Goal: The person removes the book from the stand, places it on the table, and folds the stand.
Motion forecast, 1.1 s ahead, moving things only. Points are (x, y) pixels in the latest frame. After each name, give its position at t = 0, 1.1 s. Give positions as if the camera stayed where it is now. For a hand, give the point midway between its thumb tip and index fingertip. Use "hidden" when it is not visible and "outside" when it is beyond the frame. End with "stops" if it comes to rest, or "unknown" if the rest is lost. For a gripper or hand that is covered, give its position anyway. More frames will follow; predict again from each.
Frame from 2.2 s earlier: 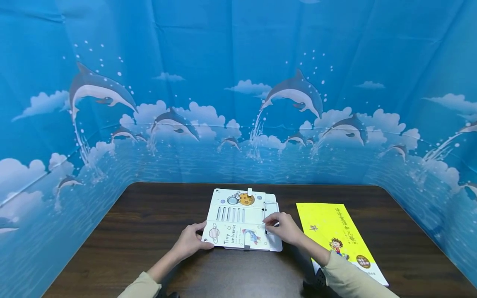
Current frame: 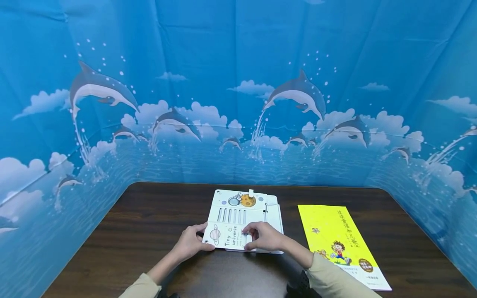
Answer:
right hand: (239, 240) (248, 194)

